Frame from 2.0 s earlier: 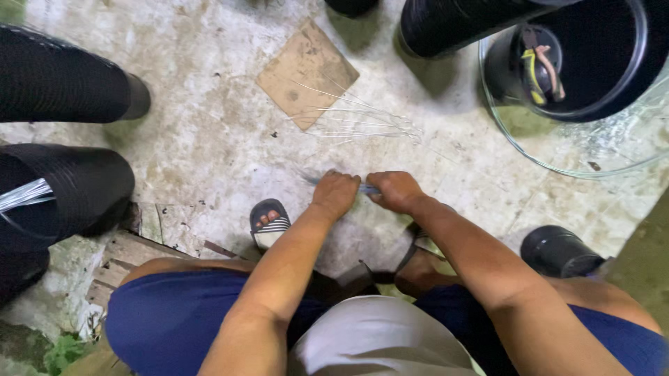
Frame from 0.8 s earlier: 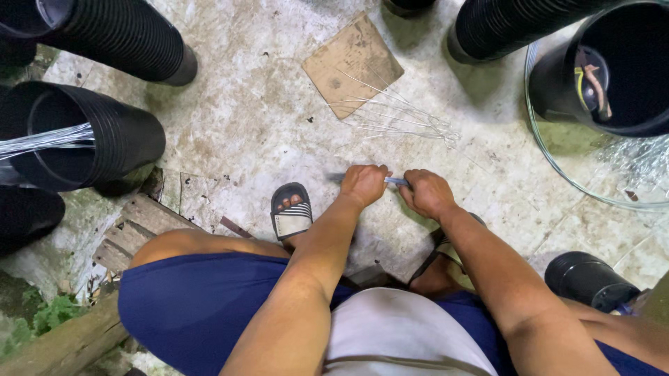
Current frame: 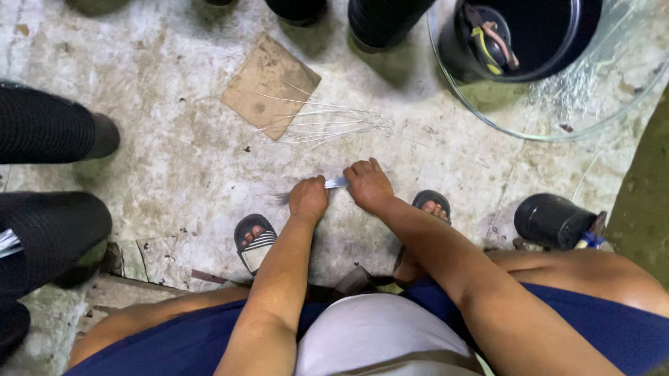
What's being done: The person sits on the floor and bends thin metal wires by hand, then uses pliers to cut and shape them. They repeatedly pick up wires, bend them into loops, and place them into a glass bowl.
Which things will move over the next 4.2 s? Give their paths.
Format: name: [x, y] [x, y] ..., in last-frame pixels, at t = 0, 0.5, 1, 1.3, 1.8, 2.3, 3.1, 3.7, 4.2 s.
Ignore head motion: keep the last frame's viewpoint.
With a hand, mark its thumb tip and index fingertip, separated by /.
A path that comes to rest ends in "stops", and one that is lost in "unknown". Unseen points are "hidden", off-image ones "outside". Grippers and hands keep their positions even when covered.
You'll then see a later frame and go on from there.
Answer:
bundle of thin metal wires: [336, 183] [345, 186] [344, 176] [350, 141] [359, 142] [355, 174] [369, 132] [381, 146] [364, 162]
left hand: [326, 184]/[321, 186] [333, 185]/[332, 187] [339, 185]/[333, 186] [344, 143]/[341, 164] [354, 142]/[343, 156] [349, 178]/[348, 179] [364, 126]/[361, 149] [378, 140]/[377, 163] [369, 169]/[362, 175]
right hand: [348, 187]/[347, 174] [346, 181]/[354, 185] [349, 171]/[357, 175] [345, 128]/[361, 130] [357, 127]/[368, 138] [359, 175]/[355, 158] [376, 130]/[379, 124] [400, 142]/[407, 139] [387, 160]/[390, 157]

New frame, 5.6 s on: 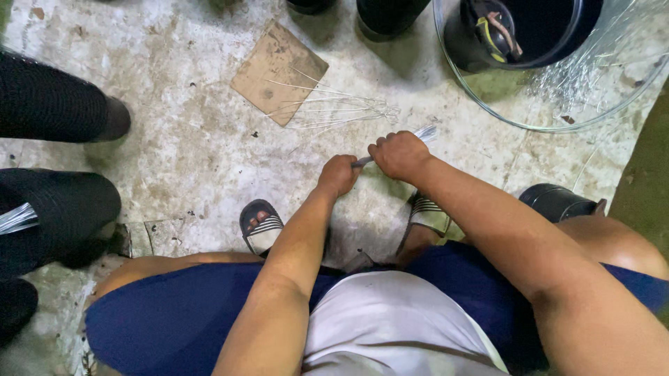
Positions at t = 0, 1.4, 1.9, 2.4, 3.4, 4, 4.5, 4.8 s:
bundle of thin metal wires: [364, 161] [379, 181] [382, 166] [381, 149] [376, 117] [371, 110] [375, 114] [373, 118]
left hand: [361, 165]/[356, 168] [374, 188]/[353, 191] [369, 176]/[346, 175] [355, 161]/[330, 160] [328, 135]/[305, 135] [319, 129]/[299, 129] [319, 133]/[300, 134] [322, 133]/[303, 135]
right hand: [381, 158]/[382, 155] [389, 187]/[398, 189] [400, 173]/[413, 170] [409, 154]/[427, 148] [427, 120]/[442, 118] [433, 114]/[444, 110] [442, 117]/[450, 113] [435, 119]/[435, 111]

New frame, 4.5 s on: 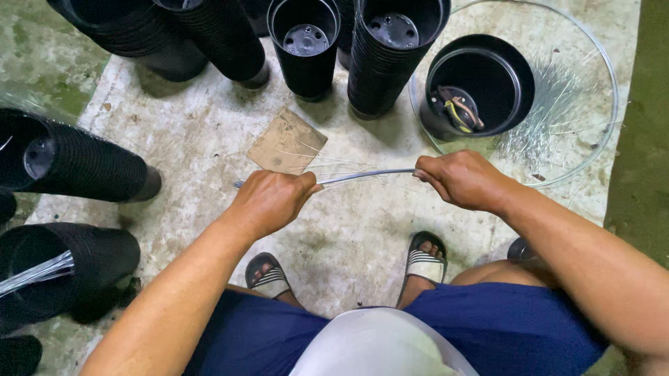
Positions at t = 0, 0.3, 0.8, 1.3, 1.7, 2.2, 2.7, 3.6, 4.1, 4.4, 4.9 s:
bundle of thin metal wires: [364, 174] [362, 177] [350, 208] [359, 170] [348, 161] [349, 190] [351, 194] [349, 187] [350, 183] [349, 193] [350, 199]
left hand: [318, 189]/[302, 191] [320, 189]/[304, 191] [334, 214]/[321, 211] [356, 192]/[346, 185] [354, 168]/[372, 180] [345, 198]/[339, 199] [345, 201]/[333, 202] [336, 195]/[322, 195] [328, 194]/[317, 196] [325, 201]/[317, 198] [331, 205]/[319, 204]
right hand: [420, 177]/[427, 174] [414, 178]/[414, 172] [364, 216]/[372, 215] [373, 191]/[384, 210] [363, 189]/[361, 208] [377, 188]/[381, 155] [367, 198]/[385, 192] [386, 186]/[404, 184] [395, 184]/[400, 178] [396, 195]/[399, 191] [402, 206]/[397, 200]

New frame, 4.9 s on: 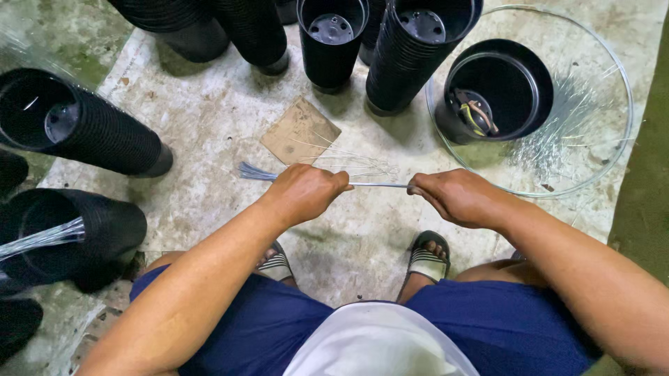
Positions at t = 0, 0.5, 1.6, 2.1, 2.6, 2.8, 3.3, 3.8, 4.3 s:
bundle of thin metal wires: [366, 185] [373, 190] [376, 200] [377, 189] [380, 178] [380, 174] [382, 169] [399, 162] [376, 147]
left hand: [347, 189]/[334, 188] [343, 192]/[340, 188] [361, 205]/[348, 203] [349, 193]/[332, 196] [343, 182]/[329, 181] [345, 179]/[330, 179] [344, 170]/[331, 169] [352, 143]/[342, 117] [338, 119]/[349, 117]
right hand: [417, 195]/[412, 190] [424, 200]/[414, 198] [397, 206]/[408, 203] [415, 198]/[426, 194] [423, 190]/[436, 188] [425, 185]/[438, 184] [427, 180]/[439, 178] [442, 176]/[453, 175] [427, 182]/[435, 180]

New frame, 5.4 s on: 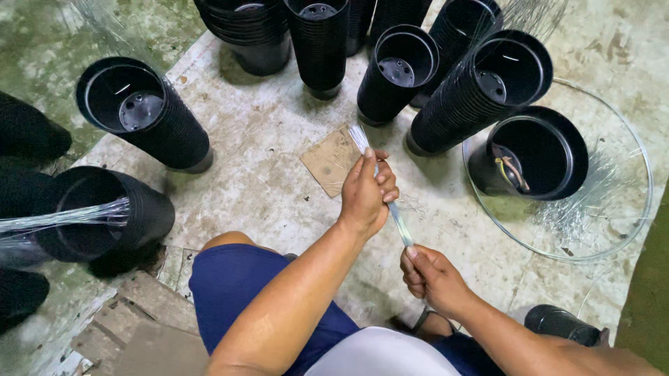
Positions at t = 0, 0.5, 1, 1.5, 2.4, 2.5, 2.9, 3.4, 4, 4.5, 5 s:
bundle of thin metal wires: [395, 214] [372, 211] [371, 221] [371, 228] [585, 217] [581, 211] [511, 184] [504, 184] [510, 181] [513, 200] [521, 207]
left hand: [366, 150]/[383, 156] [337, 141]/[354, 156] [342, 149]/[356, 166] [350, 157]/[358, 169] [412, 198]/[417, 208] [414, 199]/[418, 209] [417, 207]/[421, 212] [422, 214]/[422, 213] [428, 220]/[423, 216] [414, 213]/[406, 208] [372, 221]/[366, 210]
right hand: [411, 251]/[415, 272] [390, 243]/[384, 264] [386, 248]/[388, 272] [384, 252]/[385, 273] [603, 254]/[593, 261] [593, 242]/[584, 252] [519, 205]/[520, 213] [508, 205]/[510, 207] [505, 193]/[510, 210] [535, 196]/[517, 210] [545, 222]/[541, 227]

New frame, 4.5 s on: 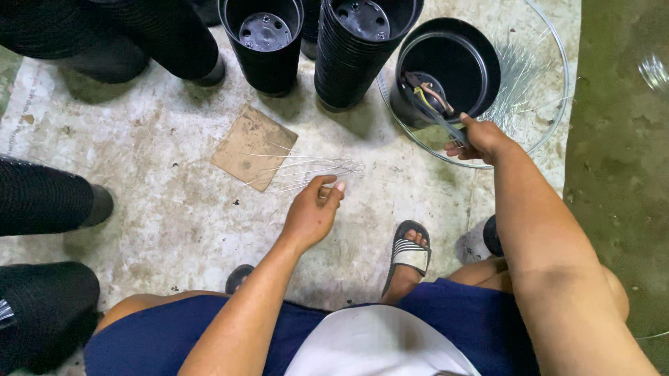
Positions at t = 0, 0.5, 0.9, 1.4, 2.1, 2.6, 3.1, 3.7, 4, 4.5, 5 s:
bundle of thin metal wires: [444, 125] [454, 129] [461, 139] [463, 138] [470, 136] hidden hidden hidden hidden hidden hidden
single thin wire with hooked end: hidden [322, 187] [322, 187] [322, 187] [326, 174] [339, 146] [415, 114] [414, 172] [412, 184] [392, 212] [402, 191]
left hand: [341, 188]/[335, 182] [312, 201]/[304, 191] [314, 204]/[315, 196] [337, 177]/[340, 165] [335, 169]/[336, 168] [334, 153]/[336, 145] [406, 118]/[406, 107] [405, 172]/[410, 162] [407, 179]/[413, 171] [405, 183]/[420, 192] [402, 190]/[417, 193]
right hand: [463, 115]/[451, 134] [480, 137]/[477, 143] [482, 143]/[484, 149] [490, 145]/[496, 144] [503, 143]/[508, 143] [566, 90]/[568, 94] [511, 128]/[517, 109] [443, 158]/[441, 129] [446, 162]/[437, 149] [447, 158]/[445, 154] [430, 161]/[423, 156]

